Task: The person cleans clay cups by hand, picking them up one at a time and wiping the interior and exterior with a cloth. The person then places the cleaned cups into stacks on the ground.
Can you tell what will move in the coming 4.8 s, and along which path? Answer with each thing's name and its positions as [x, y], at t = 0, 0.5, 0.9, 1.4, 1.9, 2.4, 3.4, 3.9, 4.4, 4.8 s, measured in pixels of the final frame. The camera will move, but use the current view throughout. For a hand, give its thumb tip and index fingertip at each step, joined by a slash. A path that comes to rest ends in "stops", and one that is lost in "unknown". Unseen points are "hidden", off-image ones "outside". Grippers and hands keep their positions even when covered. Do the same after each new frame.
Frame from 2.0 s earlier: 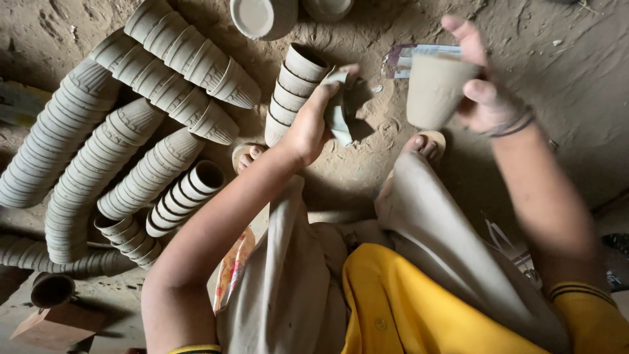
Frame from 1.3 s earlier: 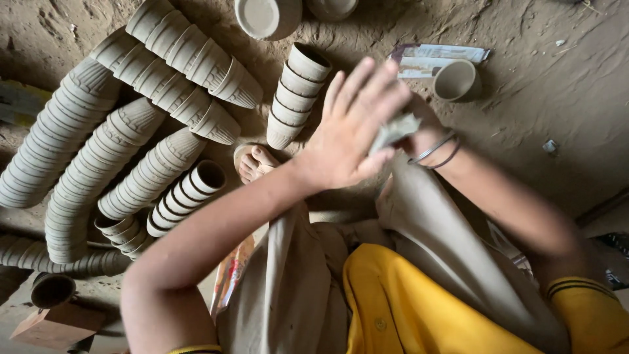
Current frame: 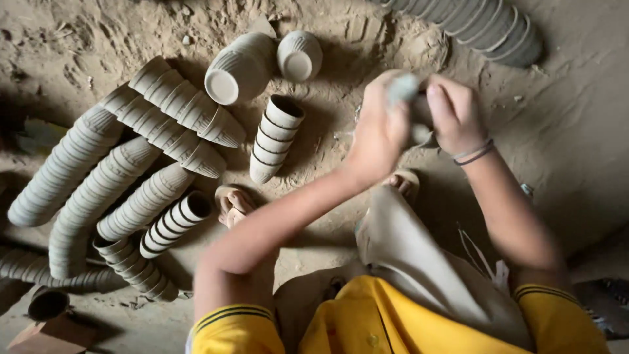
grey-green cloth: [403, 90] [389, 122] [411, 129] [416, 139] [427, 150] [425, 137] [430, 125] [407, 119] [414, 121] [392, 114]
ribbed clay cup: [421, 106] [404, 121] [434, 141] [378, 89] [315, 54] stops
ribbed clay cup: [421, 136] hidden hidden hidden hidden hidden [447, 129] [432, 132] [436, 138] [407, 134]
left hand: [400, 104]/[405, 80] [406, 119]/[406, 88] [418, 133]/[418, 93] [393, 114]/[430, 117] [405, 124]/[433, 126] [401, 115]/[438, 114] [415, 118]/[430, 79] [397, 113]/[407, 72] [407, 124]/[412, 84] [375, 104]/[415, 81]
right hand: [431, 90]/[423, 99] [415, 93]/[411, 97] [413, 134]/[402, 114] [391, 98]/[429, 62] unknown

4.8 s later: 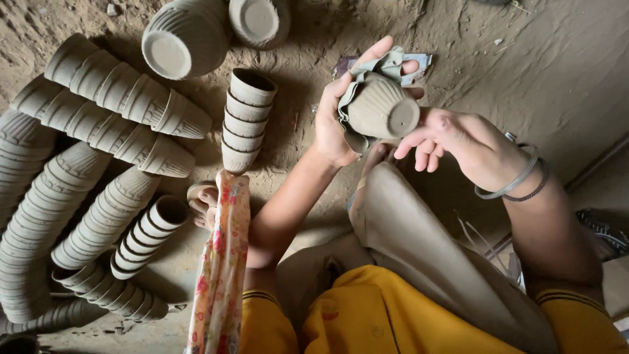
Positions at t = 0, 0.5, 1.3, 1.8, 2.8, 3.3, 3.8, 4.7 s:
grey-green cloth: [366, 87] [366, 87] [359, 89] [352, 88] stops
ribbed clay cup: [383, 108] [447, 125] [466, 135] [557, 114] [518, 103] [514, 147] [445, 85] [444, 73]
left hand: [345, 76]/[388, 45] [340, 79]/[368, 38] [331, 76]/[359, 32] [322, 76]/[349, 30] [320, 78]/[352, 35] [319, 77]/[351, 35] [316, 74]/[346, 33] [324, 78]/[353, 38]
right hand: [443, 113]/[407, 146] [484, 83]/[425, 104] [507, 137]/[441, 147] [626, 125]/[515, 109] [598, 99]/[466, 90] [437, 197]/outside [415, 116]/[457, 59] unknown

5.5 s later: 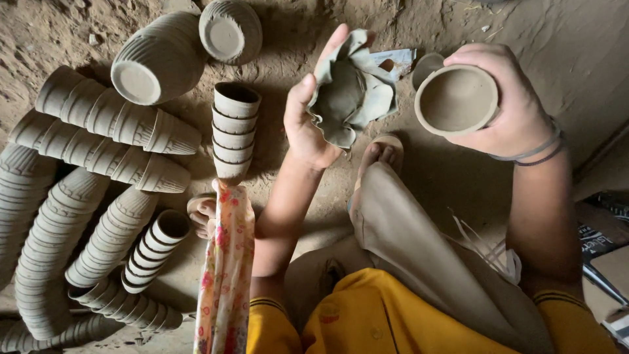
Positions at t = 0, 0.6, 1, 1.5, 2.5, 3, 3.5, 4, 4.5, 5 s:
grey-green cloth: [351, 88] [360, 88] [367, 77] [400, 138] [387, 63] [390, 95] [413, 70] [411, 62] [408, 82] [431, 73]
ribbed clay cup: [457, 100] [445, 96] [402, 104] [423, 127] [440, 130] [452, 133] [484, 109] [498, 95] [507, 125] [505, 124]
left hand: [308, 76]/[346, 32] [342, 96]/[340, 30] [359, 100]/[350, 41] [413, 180]/[434, 168] [375, 93]/[367, 55] [368, 72]/[368, 61] [396, 104]/[390, 82] [350, 74]/[346, 61] [322, 52]/[317, 42] [353, 64]/[314, 21]
right hand: [438, 127]/[462, 58] [490, 75]/[441, 43] [418, 113]/[405, 74] [425, 115]/[410, 105] [461, 71]/[424, 108] [483, 72]/[434, 91] [507, 56]/[477, 80] [537, 59]/[505, 83] [551, 70]/[492, 106] [558, 65]/[491, 105]

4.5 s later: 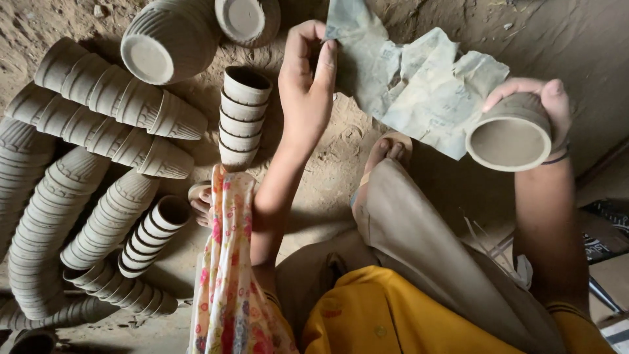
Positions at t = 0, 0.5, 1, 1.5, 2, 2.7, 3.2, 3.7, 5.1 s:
grey-green cloth: [418, 84] [438, 77] [433, 82] [392, 61] [432, 87] [378, 105] [375, 89] [450, 98] [377, 111]
ribbed clay cup: [510, 134] [508, 132] [498, 141] [474, 85] hidden hidden hidden hidden [475, 90]
left hand: [334, 46]/[330, 35] [365, 61]/[327, 13] [365, 64]/[345, 48] [357, 80]/[368, 69] [393, 90]/[391, 51] [417, 122]/[430, 86] [428, 132]/[450, 117] [442, 98]/[448, 62] [375, 49]/[415, 26]
right hand: [558, 81]/[497, 114] [566, 77]/[496, 112] [557, 97]/[485, 116] [515, 53]/[466, 55] [466, 52]/[411, 56] [434, 72]/[421, 85] [436, 66]/[417, 77] [461, 53]/[441, 66] [521, 25]/[463, 53]

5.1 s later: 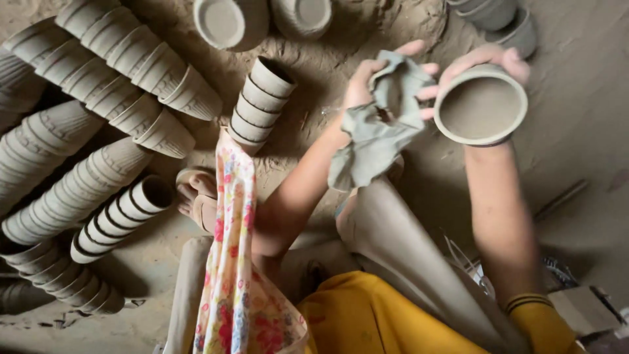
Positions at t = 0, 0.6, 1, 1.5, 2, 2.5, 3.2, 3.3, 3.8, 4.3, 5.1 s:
grey-green cloth: [381, 120] [371, 137] [372, 128] [394, 86] [458, 94] [395, 85] [396, 78] [399, 77] [400, 79] [397, 80] [389, 84]
ribbed clay cup: [481, 105] [377, 54] [284, 7] stops
ribbed clay cup: [515, 35] [515, 35] [515, 35] [515, 35] [515, 35] [513, 15] [492, 106] [490, 107] [471, 116] [467, 110] [463, 103]
left hand: [385, 60]/[423, 42] [369, 68]/[405, 73] [367, 67]/[399, 72] [374, 54]/[406, 26] [436, 140]/[458, 63] [396, 96]/[398, 73] [394, 95]/[397, 63] [393, 94]/[396, 58] [395, 97]/[398, 58] [394, 99]/[397, 63] [389, 100]/[388, 67]

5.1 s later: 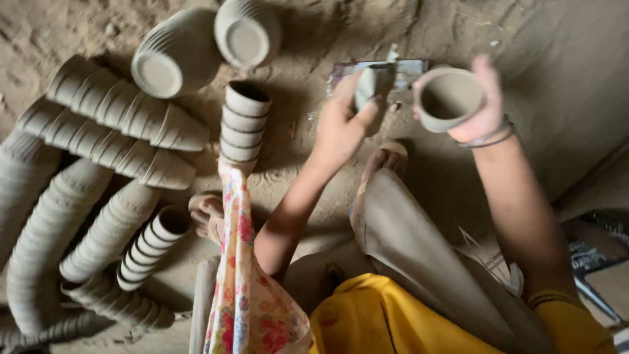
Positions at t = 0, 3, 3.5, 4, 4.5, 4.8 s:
grey-green cloth: [374, 88] [401, 118] [413, 117] [352, 113] [355, 105] [355, 105]
ribbed clay cup: [449, 98] [424, 140] [424, 140] [403, 110] [433, 93] [449, 98]
small dark sandpaper piece: hidden hidden [363, 12] [363, 12] [349, 12] [378, 44]
left hand: [375, 104]/[371, 72] [398, 149]/[400, 89] [410, 147]/[413, 85] [365, 93]/[328, 38] [359, 33]/[340, 13] [353, 41]/[361, 42]

